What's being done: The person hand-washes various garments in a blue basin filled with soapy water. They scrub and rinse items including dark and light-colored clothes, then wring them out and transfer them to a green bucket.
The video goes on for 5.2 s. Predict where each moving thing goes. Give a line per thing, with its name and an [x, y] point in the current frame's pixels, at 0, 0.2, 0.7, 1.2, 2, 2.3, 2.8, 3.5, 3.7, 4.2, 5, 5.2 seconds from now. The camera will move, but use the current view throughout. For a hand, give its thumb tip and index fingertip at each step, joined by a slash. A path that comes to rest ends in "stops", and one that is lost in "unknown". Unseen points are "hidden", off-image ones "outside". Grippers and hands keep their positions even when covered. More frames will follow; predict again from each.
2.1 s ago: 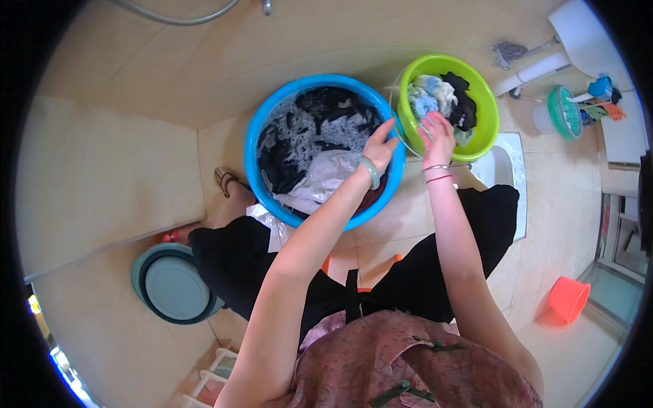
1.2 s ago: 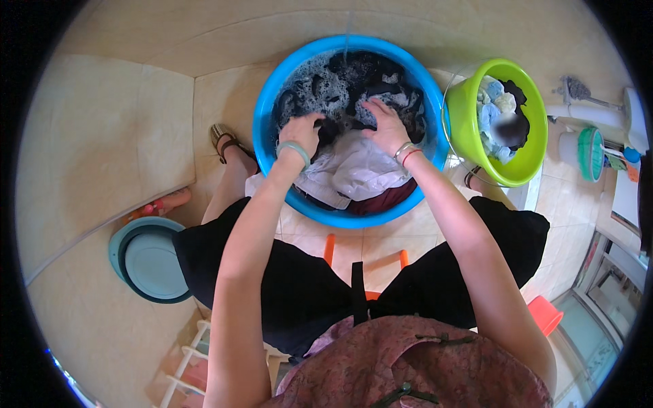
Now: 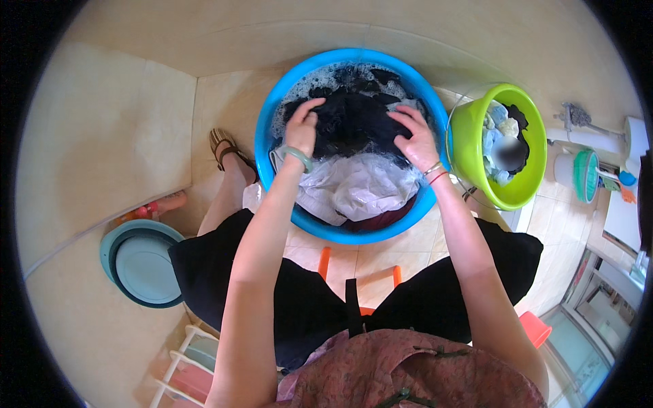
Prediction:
dark underwear with white lettering and blue trim: [354, 124] [352, 120] [352, 139] [359, 130] [351, 150] [375, 142] [357, 131] [351, 149] [355, 157] [367, 154] [390, 126] [404, 98]
left hand: [317, 114]/[323, 101] [352, 139]/[347, 108] [337, 149]/[337, 133] [324, 119]/[341, 112] [339, 132]/[360, 127] [349, 129]/[345, 129] [338, 143]/[332, 116] [321, 114]/[348, 107] [328, 127]/[353, 121] [343, 139]/[351, 130] [315, 120]/[309, 124] [305, 83]/[310, 101]
right hand: [396, 135]/[390, 114] [361, 144]/[367, 115] [365, 138]/[364, 128] [383, 146]/[368, 129] [345, 154]/[356, 146] [396, 113]/[400, 112] [371, 149]/[360, 127] [359, 213]/[344, 209] [324, 209]/[327, 175] [383, 116]/[390, 117] [490, 102]/[475, 98] [534, 85]/[516, 68]

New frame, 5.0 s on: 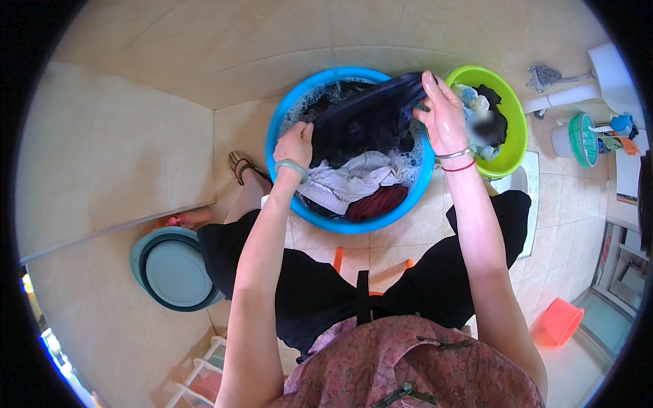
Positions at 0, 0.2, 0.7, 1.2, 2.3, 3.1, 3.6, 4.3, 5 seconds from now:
dark underwear with white lettering and blue trim: [365, 117] [365, 91] [352, 124] [361, 140] [381, 155] [402, 162] [387, 168] [380, 154] [367, 150]
left hand: [310, 124]/[307, 130] [295, 94]/[302, 108] [335, 120]/[327, 108] [355, 142]/[352, 132] [353, 127]/[365, 126] [379, 155]/[395, 151] [390, 157]/[391, 153] [362, 142]/[362, 140] [378, 153]/[370, 147]
right hand: [427, 74]/[418, 76] [441, 44]/[428, 39] [368, 112]/[372, 94] [364, 141]/[361, 128] [414, 155]/[420, 152] [418, 123]/[387, 115] [373, 133]/[373, 113] [384, 130]/[391, 114] [378, 126]/[367, 126]

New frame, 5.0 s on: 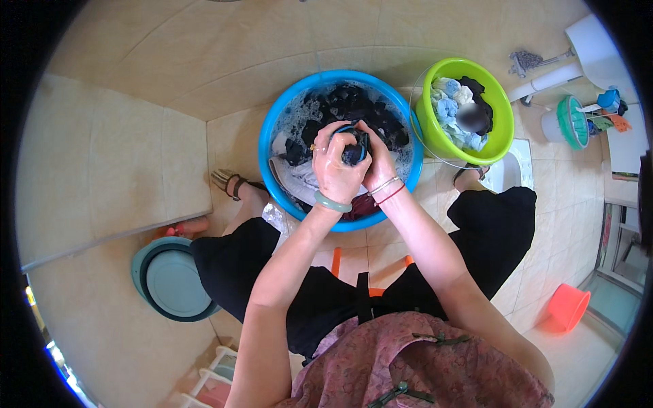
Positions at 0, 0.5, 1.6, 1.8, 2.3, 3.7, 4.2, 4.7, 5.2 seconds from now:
dark underwear with white lettering and blue trim: [353, 148] [358, 154] [454, 127] [460, 129] stops
charcoal underwear with pale waistband: hidden hidden hidden hidden hidden [352, 155] [344, 134] [342, 145] [350, 143]
left hand: [363, 150]/[354, 144] [367, 169]/[373, 167] [448, 112]/[444, 103] [389, 63]/[391, 61] outside [347, 165]/[344, 162] [310, 125]/[335, 123] [339, 144]/[351, 142] [323, 138]/[317, 137]
right hand: [363, 125]/[352, 126] [356, 143]/[342, 141] [462, 118]/[472, 113] [431, 56]/[420, 50] outside [357, 149]/[363, 146] [355, 145]/[353, 140] [319, 159]/[328, 133] [374, 124]/[387, 121]

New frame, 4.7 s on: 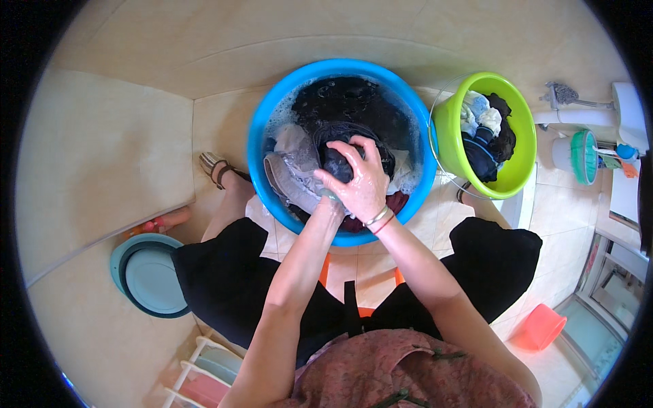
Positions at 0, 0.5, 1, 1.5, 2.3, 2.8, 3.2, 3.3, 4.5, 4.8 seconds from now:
charcoal underwear with pale waistband: [349, 155] [356, 148] [347, 146] [350, 140] [365, 186] [382, 173] [375, 173] [375, 173] [378, 177] [369, 179]
left hand: [344, 150]/[358, 148] [326, 140]/[318, 135] [339, 160]/[328, 138] [331, 146]/[313, 135] [341, 143]/[363, 143] [357, 155]/[381, 154] [330, 157]/[367, 161] [327, 156]/[372, 159] [390, 221]/[398, 219] [392, 226]/[395, 218]
right hand: [321, 175]/[336, 145] [387, 130]/[400, 127] [348, 155]/[363, 131] [367, 127]/[373, 120] [373, 203]/[376, 186] [414, 137]/[389, 126] [391, 148]/[396, 140] [390, 150]/[395, 142] [338, 134]/[343, 155] [328, 145]/[345, 164]

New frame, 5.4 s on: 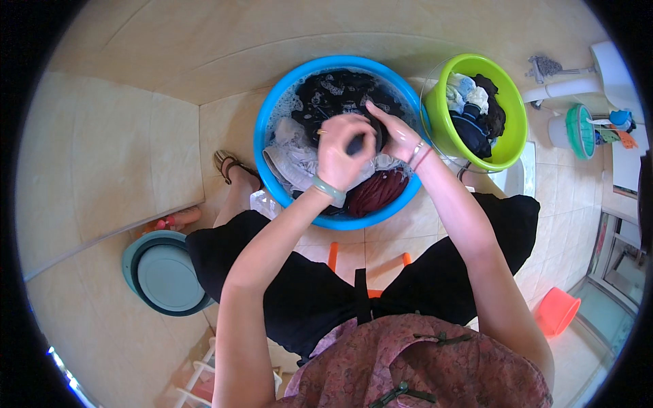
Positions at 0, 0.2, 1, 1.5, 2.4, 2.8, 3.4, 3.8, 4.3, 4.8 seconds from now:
charcoal underwear with pale waistband: [363, 138] [357, 135] [476, 100] [471, 94] stops
navy underwear with blue stripe: hidden hidden [356, 133] [346, 131] [338, 118] [330, 148] [353, 131] [343, 134] [346, 138] [368, 152]
left hand: [369, 144]/[370, 137] [329, 118]/[333, 120] [475, 96]/[452, 76] [357, 130]/[345, 112] [314, 112]/[334, 113] [334, 129]/[337, 113] [324, 128]/[326, 135] [337, 137]/[327, 131] [318, 113]/[342, 115] [335, 137]/[358, 132]
right hand: [370, 106]/[360, 118] [386, 118]/[379, 111] [490, 115]/[497, 105] [408, 119]/[414, 102] [341, 154]/[340, 157] [315, 168]/[319, 152] [370, 111]/[376, 108] [360, 144]/[356, 131] [339, 161]/[343, 146] [383, 122]/[376, 113]

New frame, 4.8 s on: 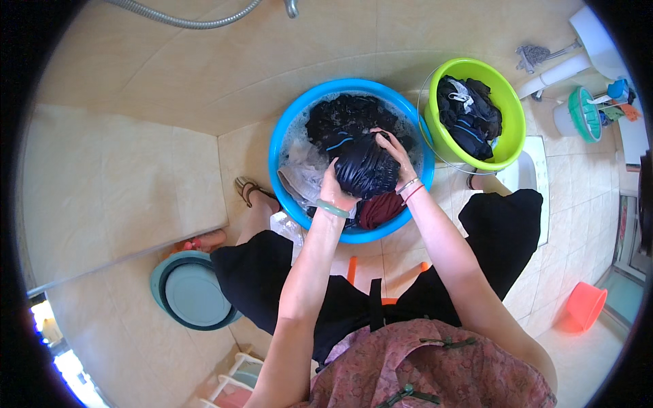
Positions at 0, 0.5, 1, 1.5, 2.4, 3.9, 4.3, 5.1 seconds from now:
navy underwear with blue stripe: [364, 166] [367, 173] [368, 185] [359, 172] [356, 166] [479, 101] [477, 107] [477, 107]
left hand: [338, 156]/[359, 149] [342, 153]/[363, 149] [356, 154]/[339, 138] [333, 149]/[356, 145] [366, 172]/[360, 160] [474, 114]/[471, 99] [422, 131]/[417, 114] [338, 145]/[328, 143]
right hand: [379, 137]/[373, 129] [369, 138]/[377, 125] [368, 147]/[365, 143] [367, 148]/[374, 135] [346, 136]/[330, 142] [493, 123]/[475, 104] [476, 127]/[480, 122] [361, 138]/[361, 124]

